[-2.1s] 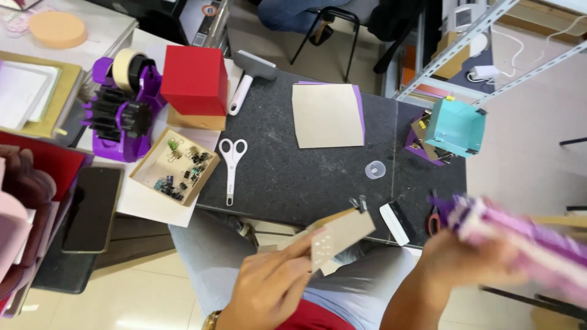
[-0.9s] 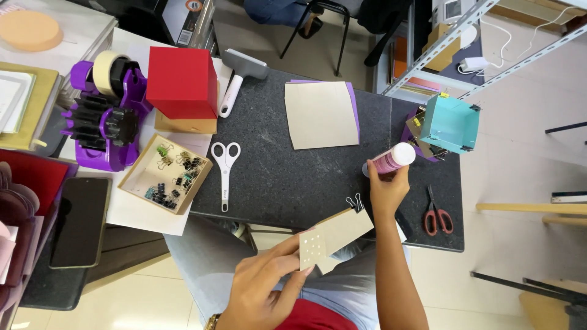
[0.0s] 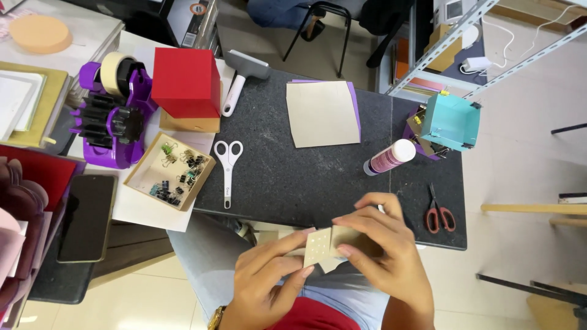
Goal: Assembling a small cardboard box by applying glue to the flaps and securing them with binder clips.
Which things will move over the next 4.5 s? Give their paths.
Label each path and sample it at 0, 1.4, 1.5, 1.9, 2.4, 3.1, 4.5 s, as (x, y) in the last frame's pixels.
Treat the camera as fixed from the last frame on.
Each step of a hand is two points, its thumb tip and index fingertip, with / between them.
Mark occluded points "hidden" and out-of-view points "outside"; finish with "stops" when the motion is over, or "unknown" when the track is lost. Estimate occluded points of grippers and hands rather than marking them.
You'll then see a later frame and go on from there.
small brown cardboard box: (338, 248) (321, 240) (321, 240) (312, 240) (302, 228) (316, 234) (323, 228)
left hand: (308, 265)/(304, 267) (320, 264)/(324, 244) (319, 263)/(323, 244) (320, 270)/(325, 248) (305, 270)/(295, 224) (312, 251)/(317, 251) (313, 283)/(315, 278)
right hand: (338, 244)/(336, 223) (323, 269)/(333, 245) (322, 269)/(331, 244) (330, 268)/(321, 242) (331, 257)/(328, 249) (325, 260)/(321, 255) (334, 287)/(329, 281)

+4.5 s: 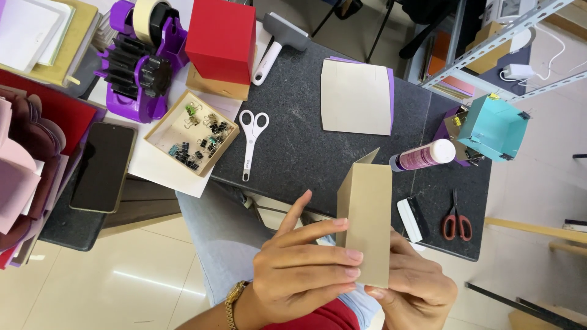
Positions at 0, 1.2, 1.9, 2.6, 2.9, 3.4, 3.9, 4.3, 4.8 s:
small brown cardboard box: (365, 223) (341, 220) (328, 231) (323, 232) (301, 234) (123, 256) (142, 232) (228, 238) (296, 246)
black binder clip: hidden hidden hidden hidden hidden (172, 286) (186, 267) (255, 276) (340, 288)
gold binder clip: hidden hidden hidden hidden hidden hidden (202, 116) (287, 266) (321, 290)
left hand: (350, 280)/(354, 275) (352, 277)/(340, 232) (349, 281)/(348, 253) (342, 276)/(344, 252) (304, 283)/(311, 258) (75, 312)/(124, 272) (100, 273)/(150, 233) (211, 304)/(236, 257) (308, 318)/(312, 271)
right hand: (367, 286)/(362, 279) (348, 276)/(343, 268) (340, 286)/(352, 271) (346, 276)/(333, 271) (334, 268)/(321, 251) (221, 116)/(199, 115) (209, 125)/(207, 116) (290, 271)/(307, 248) (328, 297)/(336, 262)

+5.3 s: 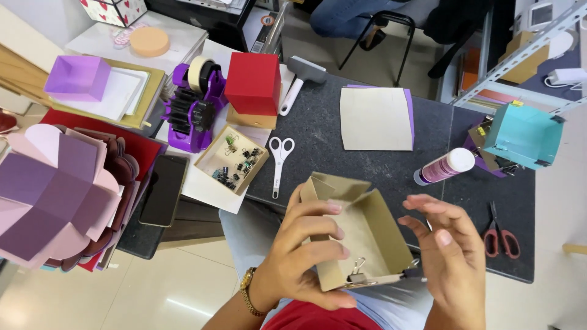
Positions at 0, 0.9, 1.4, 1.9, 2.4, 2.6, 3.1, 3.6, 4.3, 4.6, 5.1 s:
small brown cardboard box: (358, 234) (453, 285) (438, 285) (449, 273) (378, 227) (359, 248) (370, 255) (408, 273) (402, 266) (369, 278) (352, 257)
black binder clip: (412, 272) hidden hidden hidden (407, 236) (394, 238) (410, 233) (426, 228) (410, 231) hidden hidden
gold binder clip: (358, 276) hidden hidden hidden (360, 262) (362, 278) hidden hidden hidden hidden hidden
left hand: (353, 307)/(346, 253) (348, 317)/(331, 299) (365, 288)/(374, 242) (377, 280)/(385, 238) (335, 260)/(349, 188) (337, 303)/(372, 192) (370, 319)/(381, 197) (400, 296)/(421, 246) (381, 294)/(398, 276) (387, 292)/(386, 282) (341, 271)/(337, 266)
right hand: (438, 231)/(425, 211) (472, 303)/(461, 257) unknown

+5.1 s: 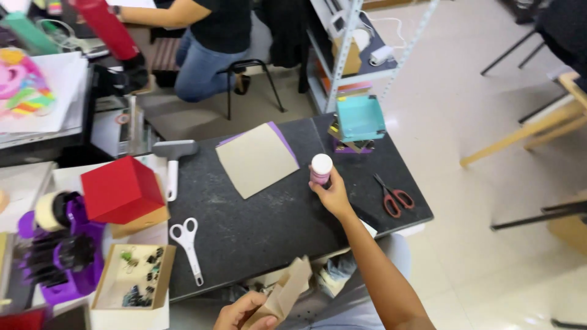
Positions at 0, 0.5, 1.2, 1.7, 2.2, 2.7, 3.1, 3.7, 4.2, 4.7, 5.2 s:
small brown cardboard box: (283, 295) (257, 264) (237, 264) (243, 265) (243, 266) (243, 267) (242, 266) (238, 266) (238, 269) (233, 268) (233, 266)
purple and white glue bottle: (320, 171) (319, 166) (360, 246) (360, 280) (362, 281) (366, 282) (362, 284) (357, 292) (358, 283) (358, 276) (348, 285)
left hand: (278, 316)/(274, 313) (261, 296)/(258, 291) (264, 293)/(252, 315) (270, 300)/(257, 321) (271, 301)/(261, 319) (271, 303)/(261, 319) (270, 303)/(257, 322) (270, 301)/(255, 322) (268, 303)/(255, 321) (263, 301)/(252, 320) (266, 298)/(251, 320)
right hand: (311, 181)/(321, 159) (305, 170)/(321, 161) (353, 262)/(355, 223) (329, 277)/(342, 275) (332, 277)/(336, 279) (332, 280)/(344, 283) (326, 280)/(331, 279) (325, 285)/(327, 276) (325, 283)/(340, 279) (331, 278)/(364, 259) (321, 285)/(331, 275)

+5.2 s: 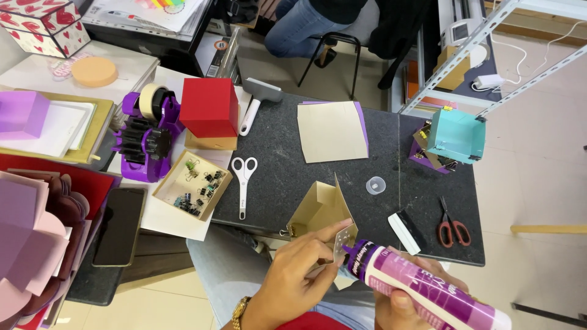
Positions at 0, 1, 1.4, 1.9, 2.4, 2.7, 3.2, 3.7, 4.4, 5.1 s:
small brown cardboard box: (321, 216) (300, 215) (298, 217) (310, 216) (329, 230) (339, 252) (329, 258) (324, 260) (320, 236) (316, 241)
purple and white glue bottle: (424, 286) (494, 238) (408, 181) (390, 174) stops
black binder clip: (286, 232) hidden hidden hidden hidden (309, 238) hidden hidden (297, 195) hidden
left hand: (342, 258)/(325, 271) (316, 251)/(302, 263) (313, 248)/(298, 260) (322, 248)/(306, 254) (330, 260)/(326, 261) (332, 265)/(331, 269) (315, 244)/(327, 250) (316, 248)/(322, 251) (344, 281)/(326, 229) (328, 279)/(329, 262)
right hand: (391, 273)/(398, 269) (468, 226)/(470, 226) (394, 179)/(406, 179) (373, 178)/(392, 177) (405, 215)/(408, 204) (359, 241)/(352, 239) (342, 251)/(333, 235) (334, 255)/(328, 253) (355, 255)/(351, 256) (348, 278)/(341, 274)

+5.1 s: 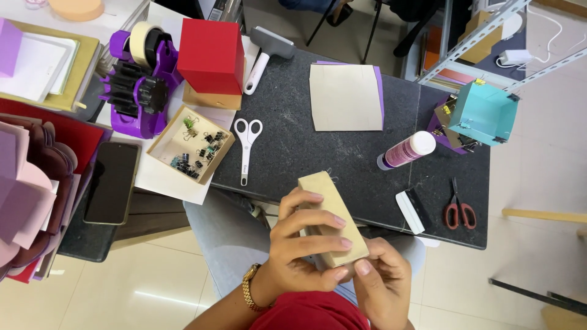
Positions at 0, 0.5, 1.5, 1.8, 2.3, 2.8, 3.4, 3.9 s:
small brown cardboard box: (330, 220) (335, 225) (336, 226) (337, 231) (332, 246) (340, 268) (351, 278) (350, 277)
left hand: (344, 264)/(347, 246) (346, 272)/(349, 265) (349, 274)/(353, 276) (351, 275)/(351, 268) (362, 273)/(366, 262) (350, 302)/(366, 252) (356, 299)/(369, 269) (356, 299)/(370, 264)
right hand: (362, 262)/(352, 255) (358, 270)/(349, 269) (368, 270)/(355, 263) (371, 269)/(353, 263) (373, 266)/(362, 262) (370, 281)/(360, 259) (374, 275)/(369, 276) (372, 280)/(365, 270)

